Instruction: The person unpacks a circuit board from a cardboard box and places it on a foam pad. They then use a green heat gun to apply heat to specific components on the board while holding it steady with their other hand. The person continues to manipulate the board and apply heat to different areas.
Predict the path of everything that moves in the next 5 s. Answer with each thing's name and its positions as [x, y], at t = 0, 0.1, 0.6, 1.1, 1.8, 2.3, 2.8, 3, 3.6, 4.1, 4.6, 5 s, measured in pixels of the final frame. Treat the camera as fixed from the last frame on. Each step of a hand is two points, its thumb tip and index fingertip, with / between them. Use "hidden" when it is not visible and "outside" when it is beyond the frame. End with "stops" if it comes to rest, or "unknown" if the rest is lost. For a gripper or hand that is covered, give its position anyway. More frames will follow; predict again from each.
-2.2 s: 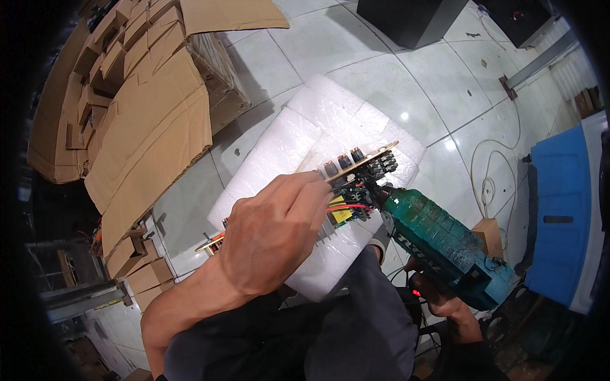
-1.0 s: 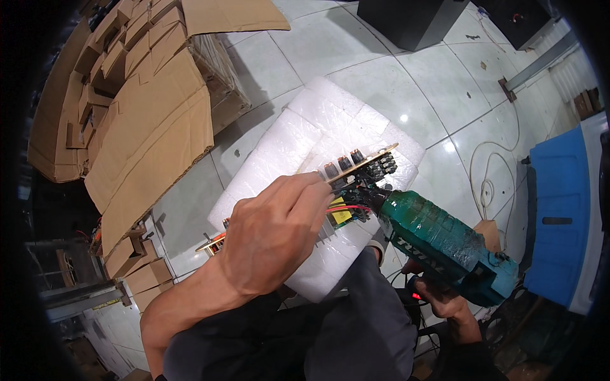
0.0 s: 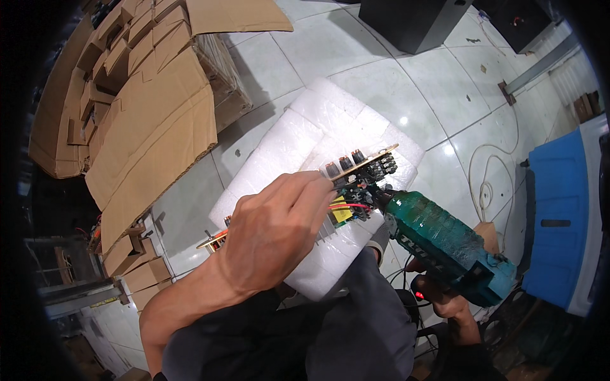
green glue gun: [445, 246] [446, 244] [445, 247] [443, 245] [449, 244] [446, 243] [447, 246] [445, 244] [450, 239] [462, 234] [463, 236] [472, 233]
red and black wires: [349, 204] [348, 204] [348, 204] [347, 204] [351, 202] [355, 201] [355, 201] [355, 202] [354, 204] [351, 205] [292, 221] [292, 221]
left hand: [324, 200]/[324, 188] [324, 200]/[324, 188] [323, 206]/[321, 187] [323, 204]/[319, 190] [328, 199]/[330, 186] [328, 205]/[336, 185] [336, 202]/[343, 186] [338, 206]/[343, 188] [335, 211]/[336, 195] [330, 213]/[333, 197] [255, 190]/[250, 177] [254, 254]/[243, 222]
right hand: [411, 287]/[411, 262] [412, 287]/[414, 260] [415, 284]/[411, 263] [411, 286]/[410, 264] [417, 281]/[413, 259] [413, 287]/[412, 261] [413, 289]/[414, 259] [414, 284]/[414, 258] [422, 278]/[419, 248] [426, 279]/[424, 244] [436, 283]/[435, 243] [444, 281]/[443, 240]

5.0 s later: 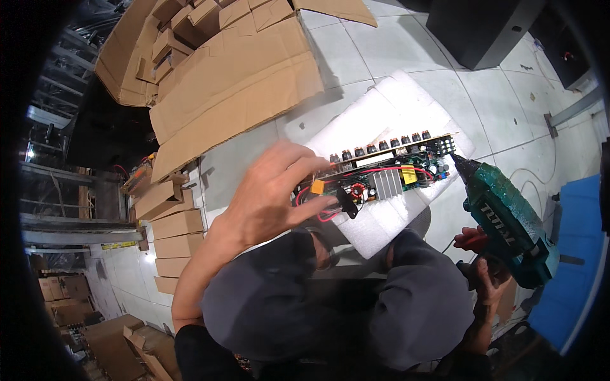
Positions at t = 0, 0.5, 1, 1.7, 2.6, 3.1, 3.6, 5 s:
green glue gun: [505, 221] [510, 222] [509, 220] [506, 223] [511, 219] [509, 224] [517, 234] [500, 249]
red and black wires: [370, 170] [370, 170] [352, 173] [354, 182] [403, 181] [436, 186] [442, 181] [404, 174]
left hand: [323, 200]/[326, 167] [317, 210]/[319, 199] [292, 199]/[290, 200] [303, 222]/[316, 186] [393, 194]/[402, 176] [403, 214]/[422, 193] [408, 204]/[416, 186] [376, 197]/[400, 190]
right hand: [477, 260]/[481, 225] [480, 260]/[483, 226] [480, 257]/[481, 225] [477, 261]/[481, 228] [481, 258]/[486, 223] [479, 262]/[480, 227] [479, 270]/[483, 240] [460, 276]/[465, 249]

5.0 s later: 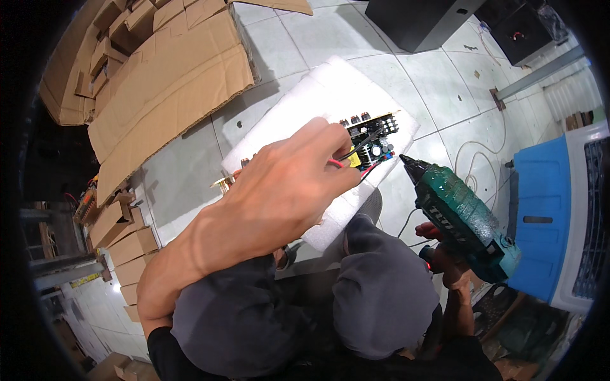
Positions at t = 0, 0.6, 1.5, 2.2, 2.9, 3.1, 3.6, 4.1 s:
green glue gun: [461, 221] [438, 213] [442, 209] [444, 209] [441, 210] [440, 209] [436, 213] [434, 210]
left hand: [320, 186]/[345, 175] [327, 182]/[357, 174] [323, 191]/[354, 179] stops
right hand: [424, 253]/[425, 226] [413, 236]/[424, 227] [413, 232]/[421, 220] [418, 229]/[423, 216] [423, 233]/[431, 221] [423, 228]/[430, 222] [422, 230]/[430, 219] [424, 230]/[432, 204]

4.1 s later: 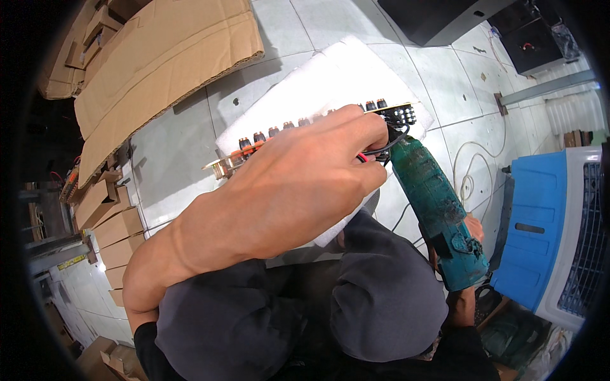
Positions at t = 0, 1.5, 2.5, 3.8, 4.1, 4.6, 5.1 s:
green glue gun: [438, 210] [444, 211] [448, 207] stops
right hand: [427, 229]/[438, 203] [429, 232]/[439, 227] [429, 235]/[435, 219] [434, 238]/[440, 224] stops

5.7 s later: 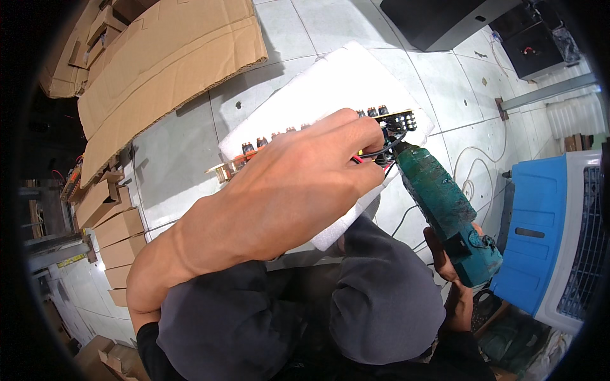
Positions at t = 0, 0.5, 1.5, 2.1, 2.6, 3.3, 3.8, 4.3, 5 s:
green glue gun: [446, 212] [448, 213] [426, 199] [434, 206] [451, 204] [467, 196] [484, 243] [473, 242] [461, 236]
red and black wires: [366, 155] [367, 155] [370, 158] [360, 149] [360, 154] [341, 149] [329, 137] [314, 128] [332, 145]
left hand: [332, 181]/[369, 174] [335, 180]/[371, 176] [334, 182]/[367, 176] [323, 177]/[359, 170] [316, 175]/[361, 171] [294, 165]/[332, 158] [278, 145]/[312, 142] [263, 137]/[288, 132] [283, 150]/[313, 139]
right hand: [427, 250]/[438, 220] [428, 251]/[441, 221] [415, 238]/[418, 229] [416, 242]/[422, 234] [431, 236]/[430, 212] [446, 229]/[442, 202] [483, 244]/[473, 239] [474, 246]/[464, 241] [457, 244]/[457, 255]

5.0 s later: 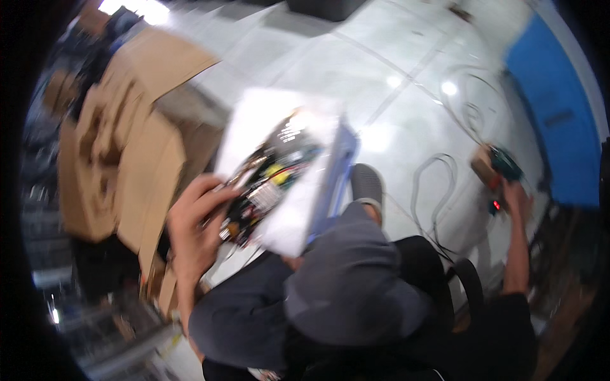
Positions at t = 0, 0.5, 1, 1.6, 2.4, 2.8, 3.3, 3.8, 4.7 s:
red and black wires: [253, 185] [254, 181] [243, 181] [238, 188] [238, 194] [237, 196] [235, 192] stops
left hand: [224, 206]/[231, 192] [236, 196]/[246, 179] [236, 192]/[245, 175] [230, 205]/[236, 181] [229, 208]/[234, 188] [228, 210]/[233, 190] [226, 206]/[230, 186] [229, 205]/[230, 185] [225, 207]/[230, 195]
right hand: [501, 178]/[509, 187] [464, 122]/[463, 111] [277, 192]/[275, 180] [275, 214]/[283, 205] [270, 209]/[278, 200] [265, 202]/[272, 195] [252, 227]/[265, 213] [257, 246]/[267, 240] [213, 168]/[229, 169]

